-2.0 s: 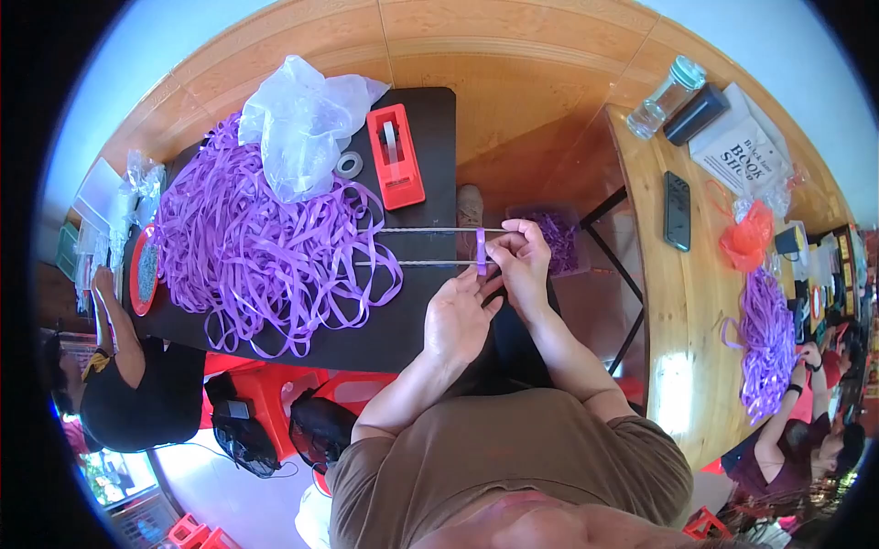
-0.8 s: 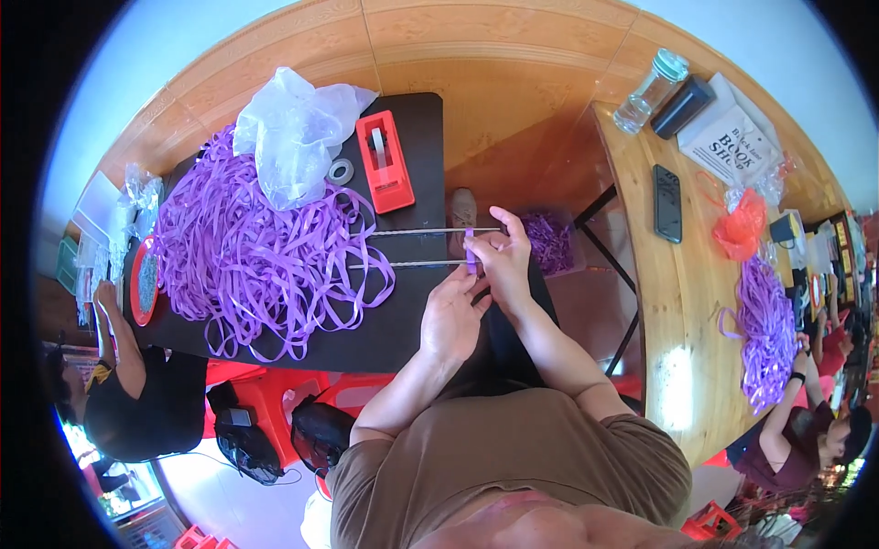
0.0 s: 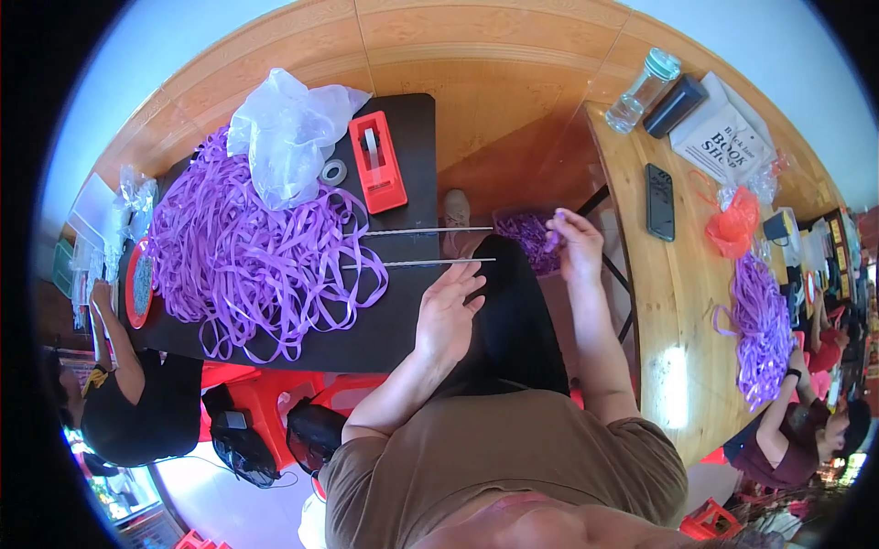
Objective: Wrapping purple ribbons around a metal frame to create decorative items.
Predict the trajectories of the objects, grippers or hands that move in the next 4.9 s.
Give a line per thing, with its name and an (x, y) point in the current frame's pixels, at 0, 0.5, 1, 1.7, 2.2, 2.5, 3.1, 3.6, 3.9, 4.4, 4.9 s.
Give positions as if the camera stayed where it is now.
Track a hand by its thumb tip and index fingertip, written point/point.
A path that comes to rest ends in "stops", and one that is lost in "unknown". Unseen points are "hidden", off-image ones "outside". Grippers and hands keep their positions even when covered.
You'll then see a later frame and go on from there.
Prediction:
purple ribbon: hidden hidden (377, 285) (539, 280) (540, 265) (543, 230) (519, 307) (520, 298) (514, 286) (492, 295) (469, 275)
left hand: (464, 282)/(471, 259) (498, 316)/(516, 304) (446, 408)/(459, 386) (370, 294)/(363, 264) (520, 328)/(499, 304) (545, 325)/(553, 315) (519, 320)/(524, 313) (512, 309)/(524, 303) (504, 304)/(516, 301) (460, 302)/(478, 289) (385, 232)/(405, 225)
right hand: (557, 222)/(558, 212) (536, 199)/(537, 188) (414, 299)/(412, 298) (556, 253)/(548, 252) (590, 237)/(582, 243) (603, 232)/(587, 224) (528, 306)/(519, 295) (530, 287)/(527, 279) (525, 275)/(526, 267) (526, 270)/(524, 268) (535, 291)/(532, 285)

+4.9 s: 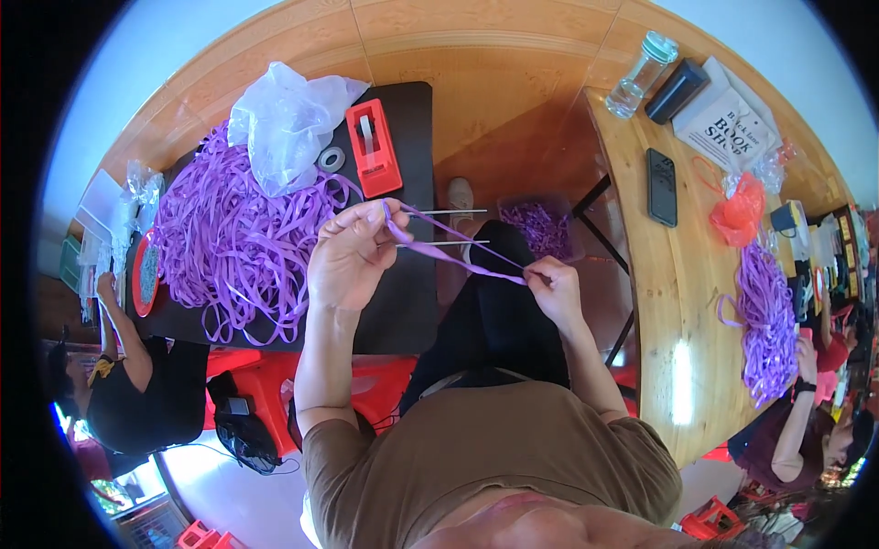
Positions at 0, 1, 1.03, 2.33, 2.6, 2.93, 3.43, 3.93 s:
purple ribbon: (460, 257) (490, 304) (496, 299) (448, 243) (446, 251) stops
left hand: (371, 212)/(391, 205) (460, 298)/(471, 298) (451, 293)/(464, 291) (235, 262)/(243, 254) (223, 278)/(226, 270) (213, 302)/(214, 293) (221, 289)/(218, 277) (218, 292)/(217, 280)
right hand: (531, 275)/(528, 269) (526, 288)/(522, 280) (542, 278)/(537, 271) (679, 235)/(673, 232) (671, 238)/(668, 235) (671, 239)/(678, 243) (675, 240)/(672, 231) (667, 241)/(668, 232)

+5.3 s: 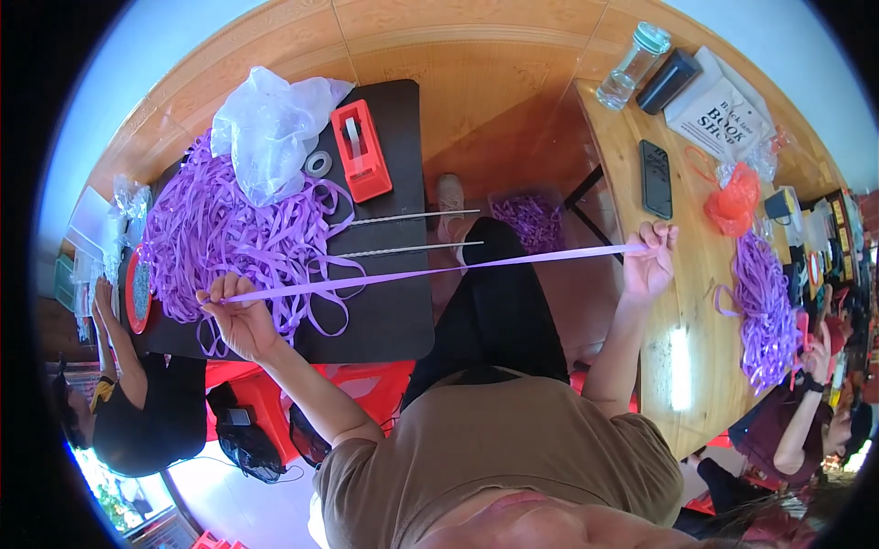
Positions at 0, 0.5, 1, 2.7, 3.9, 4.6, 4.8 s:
purple ribbon: (439, 270) (442, 261) (441, 266) (492, 297) (481, 317) (495, 301) (495, 299)
left hand: (203, 309)/(198, 297) (214, 293)/(220, 286) (224, 293)/(228, 292) (477, 304)/(484, 279) (485, 316)/(493, 284) (485, 309)/(494, 273) (486, 307)/(497, 289)
right hand: (663, 249)/(676, 232) (666, 244)/(675, 231) (666, 245)/(675, 233) (518, 291)/(502, 265) (495, 300)/(471, 267) (505, 303)/(499, 293) (503, 304)/(503, 294)

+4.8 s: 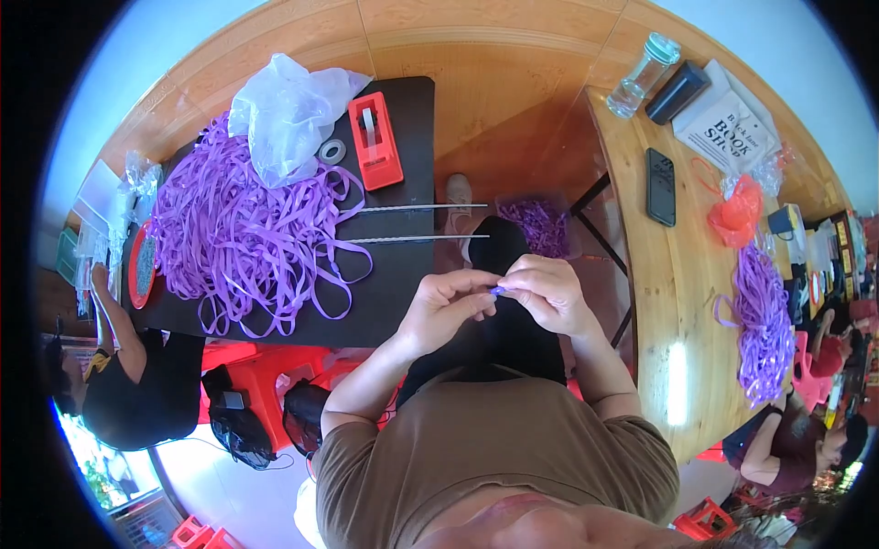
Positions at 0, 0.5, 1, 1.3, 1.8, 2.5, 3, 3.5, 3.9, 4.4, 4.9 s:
purple ribbon: (497, 291) (499, 303) (506, 282) (501, 264) (494, 229) (460, 235) (461, 261) (459, 284) stops
left hand: (488, 299)/(500, 282) (490, 310)/(487, 303) (498, 305)/(502, 297) (498, 286)/(503, 282) (501, 264)/(505, 255) (464, 262)/(474, 260) (468, 317)/(474, 315) (461, 336)/(467, 336) (459, 331)/(461, 330) (459, 344)/(462, 342) (462, 352)/(461, 349)
right hand: (505, 296)/(506, 285) (510, 299)/(506, 293) (524, 267)/(519, 253) (516, 234)/(511, 220) (479, 196)/(480, 179) (444, 213)/(445, 210) (458, 294)/(455, 295) (462, 336)/(461, 336) (458, 364)/(457, 362) (462, 366)/(459, 363) (463, 370)/(459, 367)

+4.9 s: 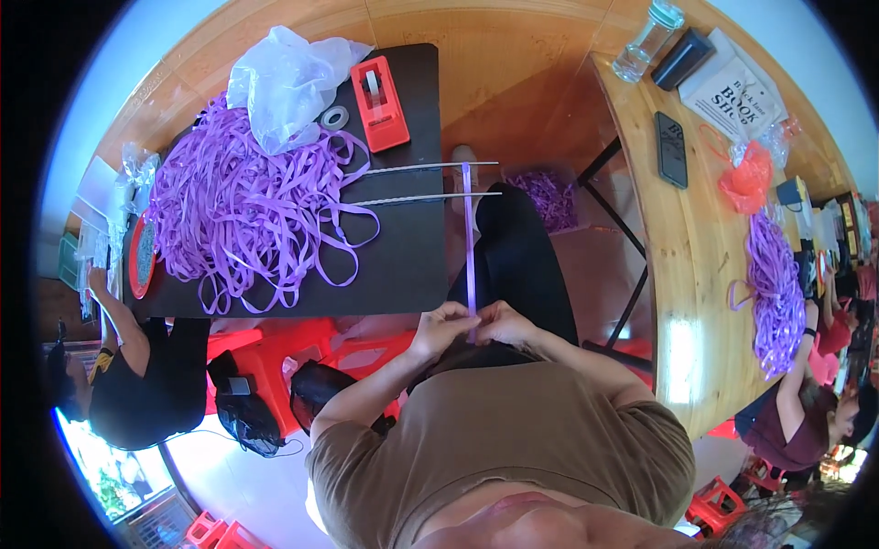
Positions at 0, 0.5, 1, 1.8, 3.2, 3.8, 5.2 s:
purple ribbon: (470, 254) (471, 258) (469, 235) (470, 219) (466, 184) (461, 193) (469, 215)
left hand: (474, 321)/(473, 319) (477, 278)/(476, 273) (476, 284)/(478, 283) (476, 291)/(476, 294) (468, 193)/(457, 175) (468, 192)/(470, 182) (476, 264)/(484, 265)
right hand: (476, 341)/(471, 337) (476, 352)/(472, 348) (506, 257)/(500, 237) (478, 259)/(469, 247) (461, 167)/(463, 173) (475, 256)/(476, 262) (487, 274)/(479, 256)

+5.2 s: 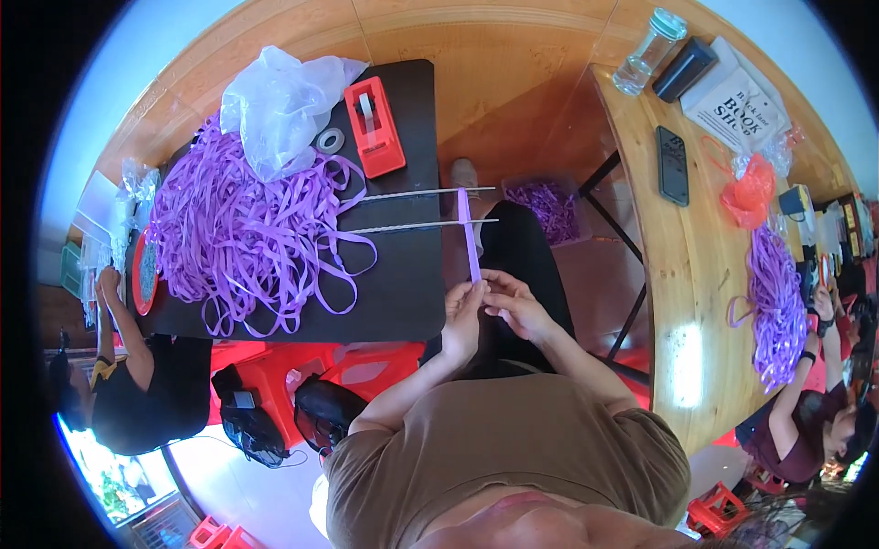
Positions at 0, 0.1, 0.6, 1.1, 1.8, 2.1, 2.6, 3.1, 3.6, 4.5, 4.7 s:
purple ribbon: (468, 236) (468, 236) (469, 232) (467, 230) (467, 238) (463, 198) (468, 209) stops
left hand: (476, 286)/(483, 286) (474, 286)/(481, 284) (479, 301)/(475, 303) (476, 309)/(467, 310) (482, 307)/(484, 302) (496, 276)/(490, 256) (467, 214)/(455, 195) (469, 222)/(471, 214) (474, 223)/(470, 212) (425, 220)/(475, 217) (422, 218)/(477, 216)
right hand: (487, 296)/(479, 277) (495, 294)/(488, 274) (481, 276)/(472, 262) (480, 286)/(468, 276) (468, 272)/(459, 262) (455, 181)/(463, 178) (462, 179)/(467, 183) (485, 225)/(478, 213) (469, 234)/(463, 232) (508, 225)/(502, 228) (489, 192)/(483, 187)

